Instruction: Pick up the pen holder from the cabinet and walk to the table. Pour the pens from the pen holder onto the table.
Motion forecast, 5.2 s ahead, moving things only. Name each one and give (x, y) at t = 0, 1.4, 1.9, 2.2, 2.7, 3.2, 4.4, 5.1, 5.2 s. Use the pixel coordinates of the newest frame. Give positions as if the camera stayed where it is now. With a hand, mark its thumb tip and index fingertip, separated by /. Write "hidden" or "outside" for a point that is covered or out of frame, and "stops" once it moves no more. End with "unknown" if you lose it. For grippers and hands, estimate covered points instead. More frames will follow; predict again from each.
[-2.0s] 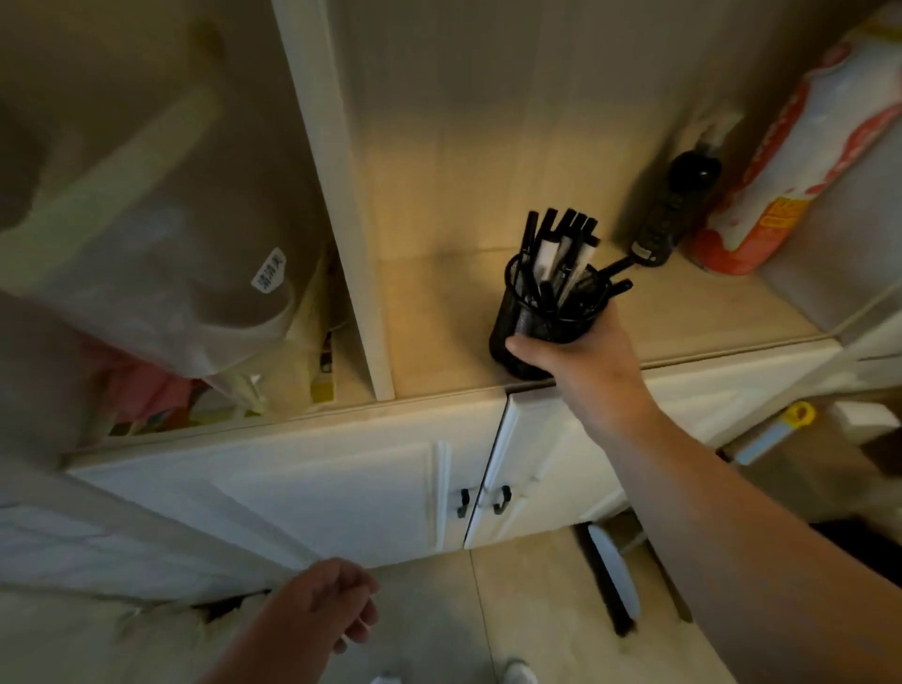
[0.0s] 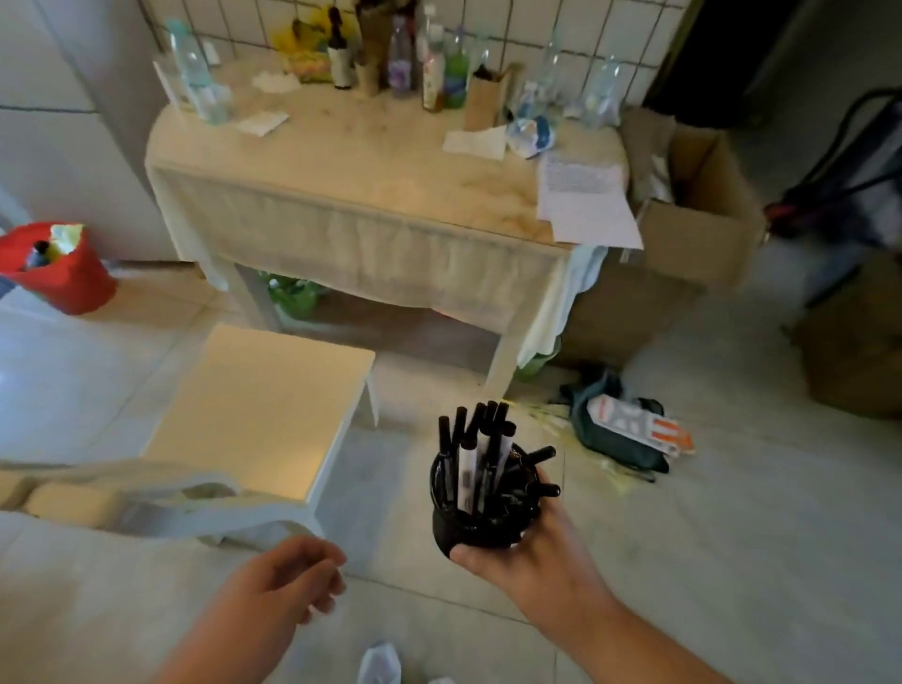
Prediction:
black mesh pen holder: (482, 508) (532, 246) (492, 169) (490, 146) (469, 131) (420, 128) (378, 119) (387, 123) (388, 124)
bunch of black and white pens: (482, 451) (530, 238) (498, 172) (492, 152) (471, 142) (425, 140) (364, 139) stops
left hand: (322, 576)/(338, 575) (416, 301)/(432, 297) (395, 222)/(403, 217) (398, 192)/(405, 191) (388, 155)/(395, 154) (349, 136)/(355, 134) (312, 127)/(317, 126) stops
right hand: (457, 532)/(481, 464) (517, 265)/(528, 240) (475, 178)/(488, 174) (475, 159)/(485, 148) (460, 143)/(465, 132) (417, 146)/(424, 125) (378, 126)/(385, 118) (391, 127)/(396, 122) (392, 129)/(398, 123)

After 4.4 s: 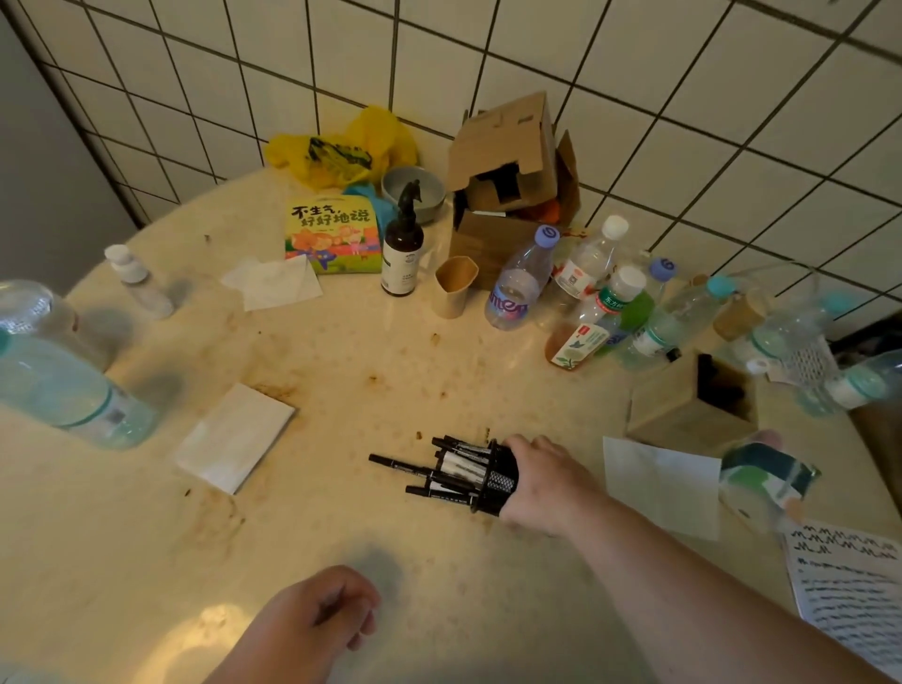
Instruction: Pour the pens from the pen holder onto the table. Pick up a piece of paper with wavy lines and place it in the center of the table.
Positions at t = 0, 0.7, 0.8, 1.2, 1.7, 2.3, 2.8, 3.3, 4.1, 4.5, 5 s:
black mesh pen holder: (496, 479) (516, 492) (517, 495) (542, 500) (590, 518) (595, 496) stops
paper sheet with wavy lines: (853, 621) (853, 621) (853, 621) (853, 621) (853, 621) (853, 621) (853, 621) (853, 621) (853, 621) outside outside
white marker with black cap: hidden hidden hidden (464, 511) (460, 540) stops
left hand: (360, 600)/(376, 612) (372, 616)/(390, 633) (376, 614)/(391, 628) (399, 614)/(408, 631) (414, 622)/(432, 631) (474, 659)/(493, 674) outside (572, 669)/outside outside outside outside
right hand: (501, 516)/(500, 451) (529, 525)/(526, 467) (531, 528)/(529, 469) (548, 546)/(550, 467) (572, 557)/(596, 490) (574, 544)/(606, 488) unknown

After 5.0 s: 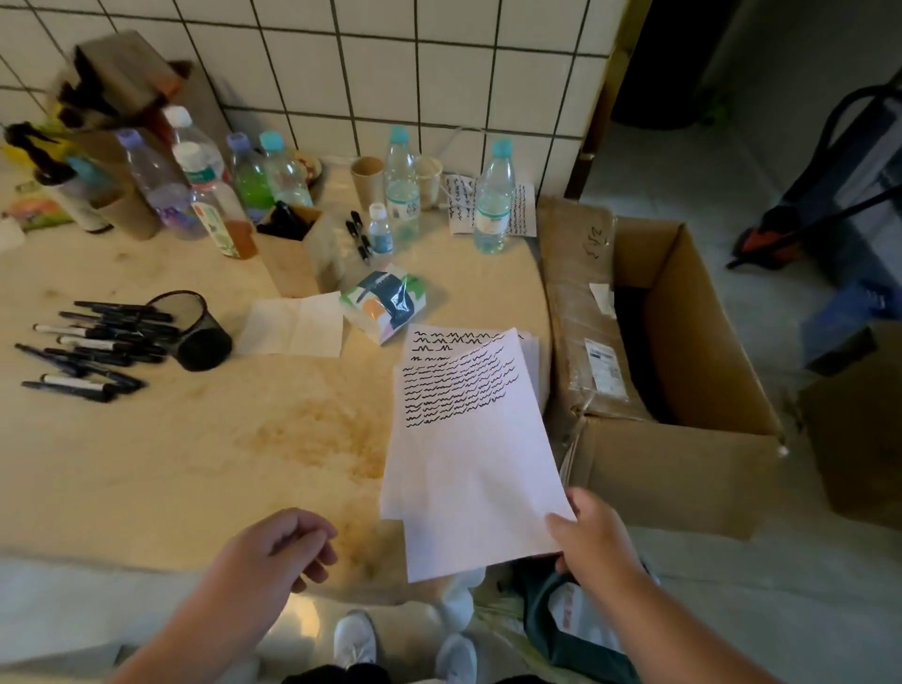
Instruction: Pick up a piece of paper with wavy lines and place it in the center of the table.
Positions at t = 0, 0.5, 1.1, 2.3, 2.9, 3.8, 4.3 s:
paper sheet with wavy lines: (476, 454) (351, 420) (229, 383) outside outside outside outside
left hand: (313, 540)/(332, 546) (190, 500)/(207, 506) (63, 426)/(78, 436) outside outside outside outside/(5, 374)
right hand: (553, 515)/(544, 507) (425, 494)/(409, 477) (274, 456)/(262, 446) (6, 373)/(24, 357) (48, 347)/(70, 308) (12, 484)/(73, 458) (106, 411)/(136, 388)

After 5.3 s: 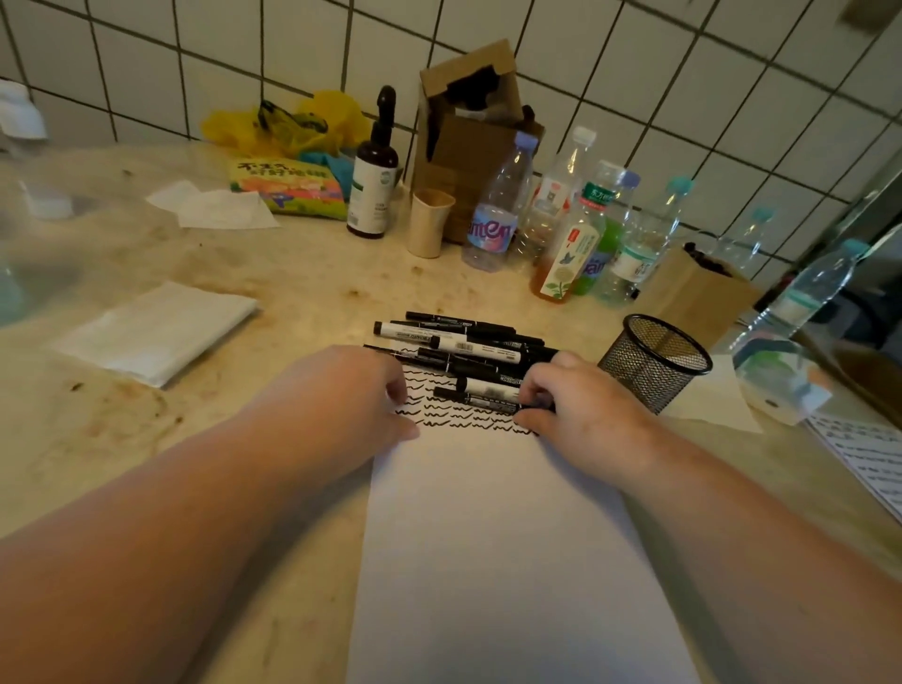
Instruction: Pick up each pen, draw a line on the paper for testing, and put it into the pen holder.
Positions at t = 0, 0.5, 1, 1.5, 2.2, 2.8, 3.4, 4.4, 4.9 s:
slim black marker pen: (493, 403) (548, 389) (562, 403) (518, 404) (482, 417) (509, 411) (537, 386) (524, 400) (749, 326)
left hand: (424, 415)/(408, 388) (456, 369)/(450, 384) (463, 394)/(438, 448) (404, 344)/(377, 381) (397, 397)/(389, 386) (399, 398)/(388, 387) (413, 364)/(432, 382) (440, 407)/(451, 442) (430, 387)/(426, 402)
right hand: (510, 410)/(519, 404) (494, 389)/(502, 394) (532, 378)/(528, 400) (478, 389)/(465, 403) (443, 407)/(441, 416) (470, 401)/(468, 416) (536, 362)/(515, 370) (515, 388)/(499, 387) (753, 298)/(724, 295)

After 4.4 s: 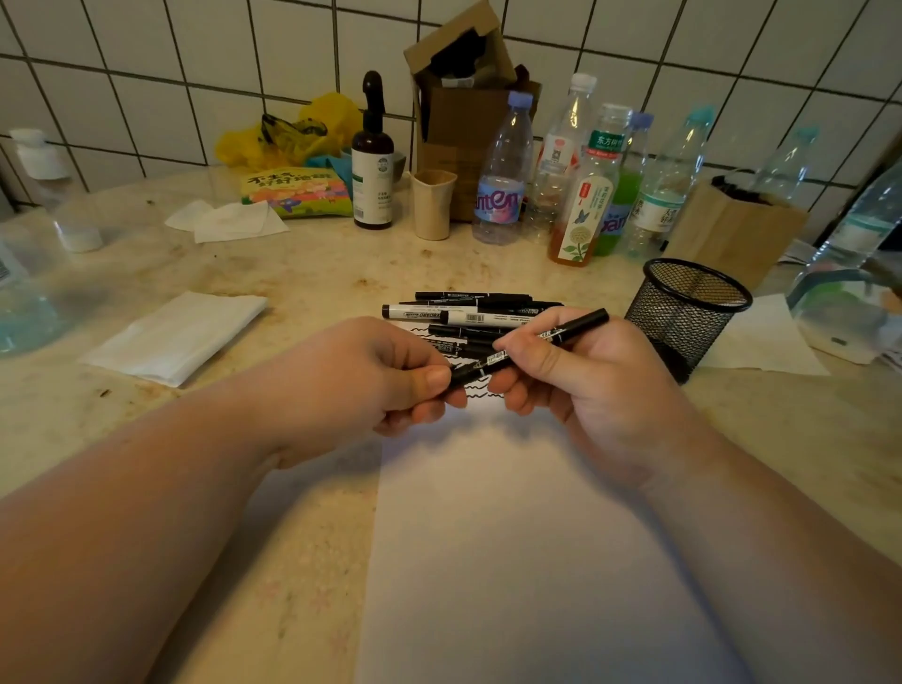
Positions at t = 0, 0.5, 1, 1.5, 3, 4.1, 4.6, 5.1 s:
slim black marker pen: (521, 351) (775, 234) (708, 291) (694, 313) stops
white marker with black cap: (551, 372) (551, 372) (551, 372) (535, 370) (576, 341) (524, 371) (558, 342) (522, 351)
left hand: (444, 375)/(458, 409) (434, 357)/(434, 374) (425, 357)/(423, 377) (422, 356)/(428, 369) (438, 310)/(422, 362) (423, 346)/(404, 377) (438, 363)/(434, 362) (446, 370)/(453, 367)
right hand: (515, 342)/(501, 346) (780, 205)/(745, 208) (733, 240)/(708, 282) (539, 368)/(539, 352) (529, 329)/(545, 355) (478, 372)/(483, 389) (511, 335)/(517, 346) (514, 338)/(508, 342)

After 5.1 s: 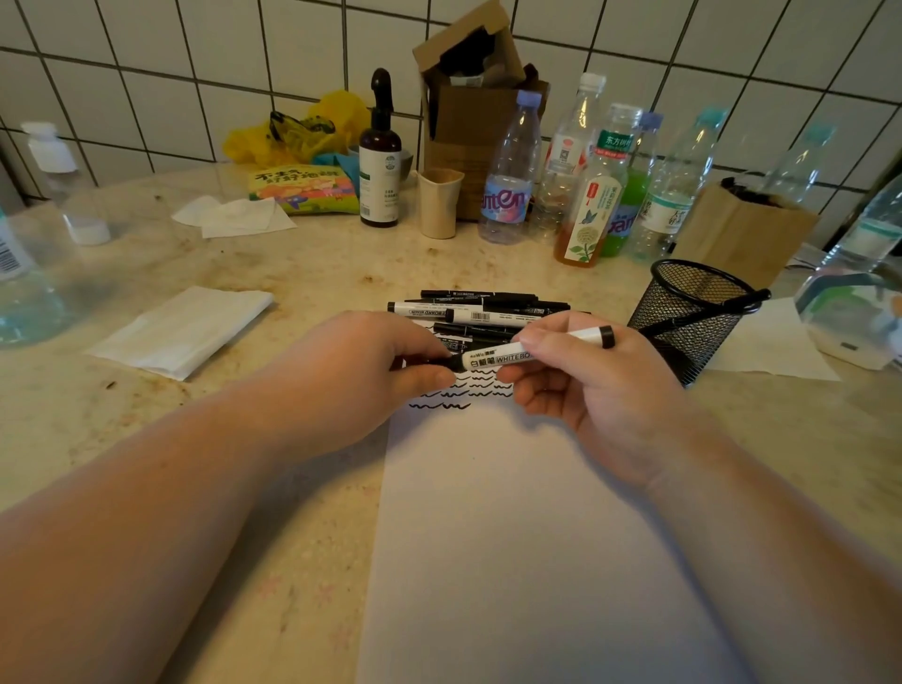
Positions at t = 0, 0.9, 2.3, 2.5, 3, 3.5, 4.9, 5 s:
white marker with black cap: (528, 350) (622, 272) (710, 304) stops
slim black marker pen: (466, 345) (466, 345) (468, 353) (488, 361) (560, 347) (562, 365) (577, 360) (591, 349)
left hand: (452, 367)/(458, 365) (466, 359)/(472, 359) (452, 364)/(441, 382) (455, 365)/(447, 381) (473, 374)/(470, 376) (478, 411)/(457, 444) (441, 352)/(431, 372) (442, 355)/(434, 371)
right hand: (520, 336)/(514, 341) (630, 250)/(606, 257) (501, 380)/(490, 364) (527, 394)/(507, 367) (501, 369)/(500, 369) (543, 353)/(510, 372) (544, 358)/(544, 370) (554, 342)/(558, 354)

